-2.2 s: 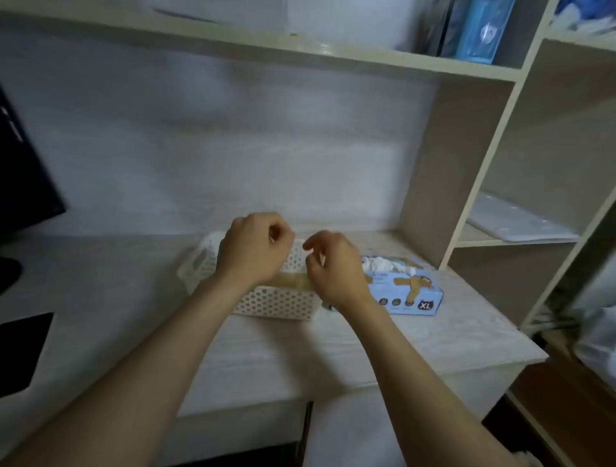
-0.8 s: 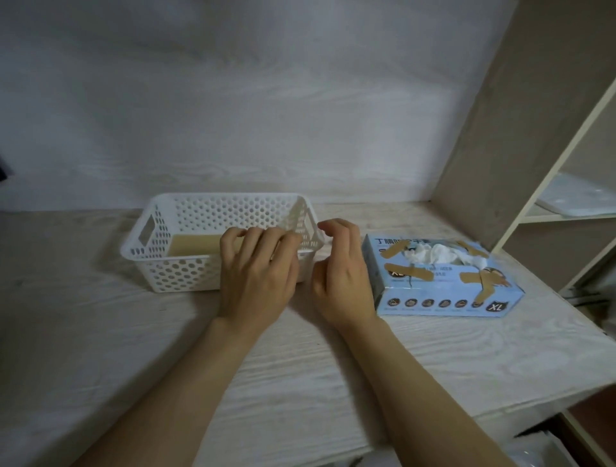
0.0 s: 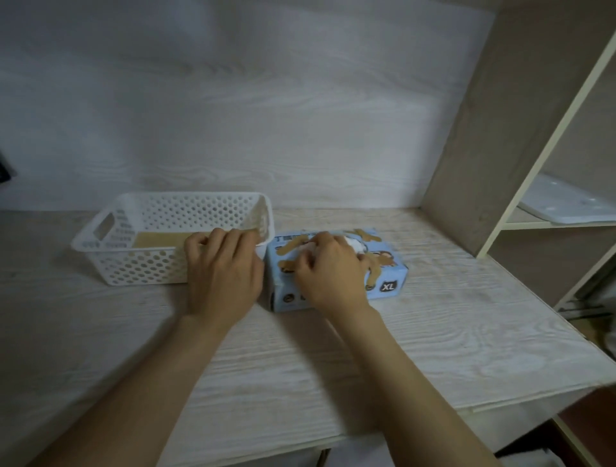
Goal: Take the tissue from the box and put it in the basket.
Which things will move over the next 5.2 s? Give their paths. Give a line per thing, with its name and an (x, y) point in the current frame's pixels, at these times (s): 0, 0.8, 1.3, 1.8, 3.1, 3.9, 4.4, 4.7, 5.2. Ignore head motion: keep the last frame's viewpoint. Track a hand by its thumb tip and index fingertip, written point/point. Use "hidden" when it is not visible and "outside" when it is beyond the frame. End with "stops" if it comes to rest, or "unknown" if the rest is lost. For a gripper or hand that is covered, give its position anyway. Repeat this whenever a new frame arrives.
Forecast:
white perforated plastic basket: (175, 239) (166, 270) stops
white disposable glove: hidden (311, 235) (334, 230) (308, 235) (322, 220) (178, 207) (206, 224) (197, 228) (199, 222)
left hand: (246, 244)/(247, 248) (314, 285)/(310, 261) (317, 285)/(314, 256) (313, 283)/(310, 256) (303, 272)/(276, 228) (163, 200)/(160, 209) (206, 227)/(201, 242) (211, 196)/(199, 226) (175, 177)/(185, 196)
right hand: (308, 250)/(313, 254) (314, 216)/(313, 220) (375, 203)/(368, 207) (312, 242)/(315, 234) (347, 196)/(361, 194) (208, 223)/(201, 213) (234, 230)/(232, 236) (226, 198)/(223, 199) (251, 194)/(257, 192)

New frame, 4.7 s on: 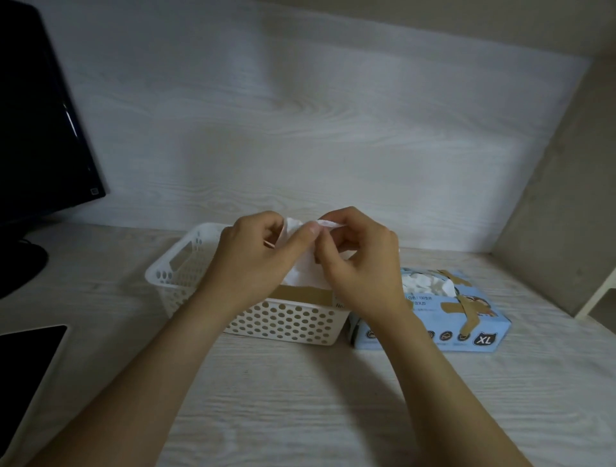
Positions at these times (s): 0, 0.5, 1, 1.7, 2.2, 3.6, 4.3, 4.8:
white disposable glove: (303, 255) (299, 249) (273, 253) (252, 283) (252, 289) (274, 300) (281, 303) (281, 303)
left hand: (310, 223)/(293, 253) (275, 202)/(278, 221) (233, 220)/(221, 208) (199, 272)/(205, 275) (202, 281)/(201, 281) (266, 298)/(266, 307) (397, 302)/(367, 296) (405, 316)/(373, 296)
right hand: (323, 227)/(320, 228) (347, 225)/(353, 222) (306, 227)/(309, 240) (299, 252)/(297, 246) (289, 305)/(281, 276) (299, 276)/(283, 276) (398, 282)/(396, 270) (388, 270)/(391, 275)

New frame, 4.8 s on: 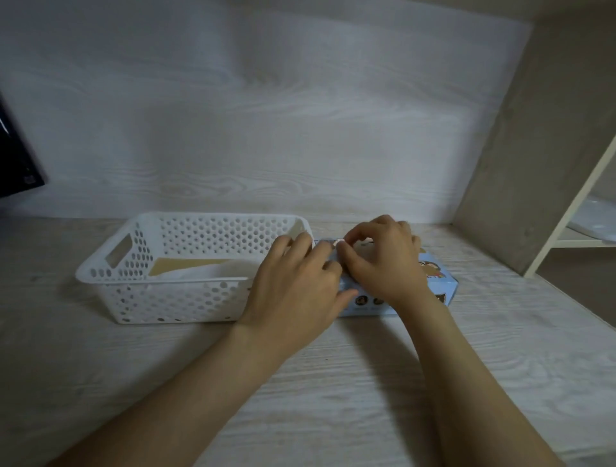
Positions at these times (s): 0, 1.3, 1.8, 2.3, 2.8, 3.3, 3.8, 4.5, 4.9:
blue XL glove box: (380, 286) (379, 284) (377, 283) (375, 283) (377, 283) (377, 274) stops
white disposable glove: (345, 246) (358, 241) (362, 239) (348, 240) (414, 214) (334, 188) (193, 170) (180, 169) (181, 178)
left hand: (353, 282)/(324, 267) (346, 282)/(320, 273) (345, 282)/(318, 276) (346, 283)/(321, 273) (343, 283)/(326, 279) (327, 258)/(308, 231) (204, 174)/(209, 180) (219, 171)/(215, 184) (218, 182)/(206, 202)
right hand: (340, 241)/(344, 246) (365, 225)/(371, 235) (380, 228)/(376, 204) (361, 223)/(360, 222) (458, 190)/(449, 190) (367, 175)/(358, 182) (291, 200)/(277, 175) (249, 160)/(263, 178) (258, 187)/(263, 195)

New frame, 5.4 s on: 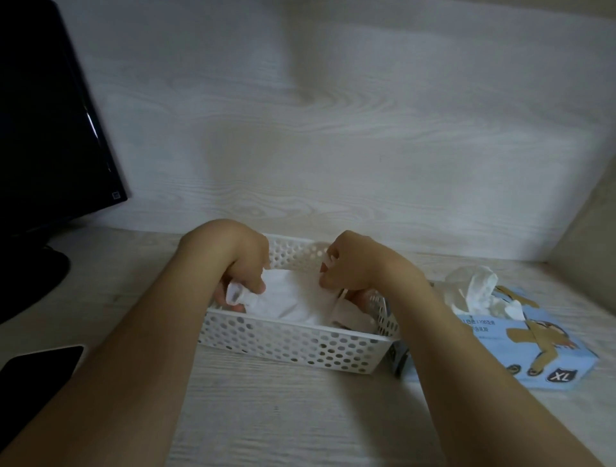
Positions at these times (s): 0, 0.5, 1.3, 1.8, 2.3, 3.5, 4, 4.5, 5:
blue XL glove box: (496, 337) (496, 337) (496, 337) (496, 337) (499, 351) stops
white disposable glove: (292, 297) (292, 303) (327, 321) stops
white disposable glove: (470, 290) (470, 290) (470, 290) (470, 290) (464, 285) (466, 276) (558, 244) (568, 262) (493, 269)
left hand: (262, 289)/(262, 266) (227, 277)/(223, 280) (329, 275)/(319, 277) (416, 281)/(407, 292) (477, 339)/(429, 315) (487, 353)/(447, 283) (484, 349)/(436, 317) (487, 352)/(436, 318) (435, 255)/(443, 274)
right hand: (334, 281)/(343, 278) (337, 271)/(336, 262) (355, 240)/(355, 237) (451, 301)/(441, 272) (459, 261)/(452, 253) (458, 252)/(454, 253) (592, 245)/(587, 231) (527, 241)/(552, 235) (496, 240)/(483, 231)

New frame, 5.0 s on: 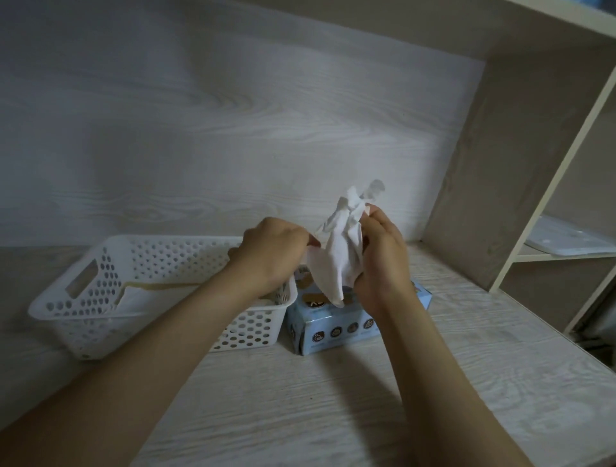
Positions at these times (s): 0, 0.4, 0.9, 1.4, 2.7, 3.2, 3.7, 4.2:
white disposable glove: (341, 243) (335, 253) (293, 268) (277, 268) (191, 294) (174, 298) stops
left hand: (307, 238)/(317, 254) (317, 234)/(315, 258) (292, 207)/(286, 221) (260, 216)/(250, 225) (115, 278)/(129, 278) (275, 267)/(267, 274) (316, 302)/(300, 290) (328, 320)/(300, 297)
right hand: (356, 222)/(344, 214) (365, 221)/(351, 225) (329, 253)/(305, 218) (301, 248)/(298, 255) (250, 253)/(242, 252) (313, 250)/(300, 245) (341, 275)/(337, 278) (347, 247)/(341, 248)

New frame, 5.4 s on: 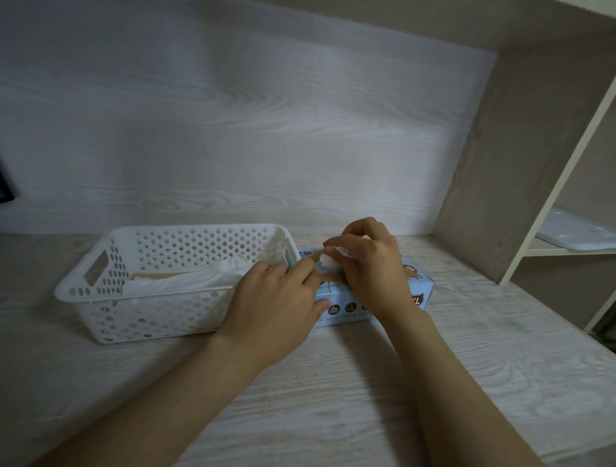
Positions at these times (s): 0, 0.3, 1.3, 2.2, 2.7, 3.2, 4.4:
white disposable glove: (334, 258) (341, 253) (342, 247) (334, 230) (306, 233) (280, 273) (295, 262)
left hand: (326, 298)/(304, 276) (327, 299)/(302, 283) (322, 299)/(316, 278) (311, 252)/(283, 227) (257, 216)/(257, 220) (261, 225)/(265, 203) (250, 208)/(258, 216)
right hand: (335, 246)/(330, 244) (350, 231)/(351, 240) (361, 242)/(363, 230) (345, 224)/(337, 226) (346, 226)/(329, 226) (273, 278)/(303, 221) (327, 241)/(350, 264)

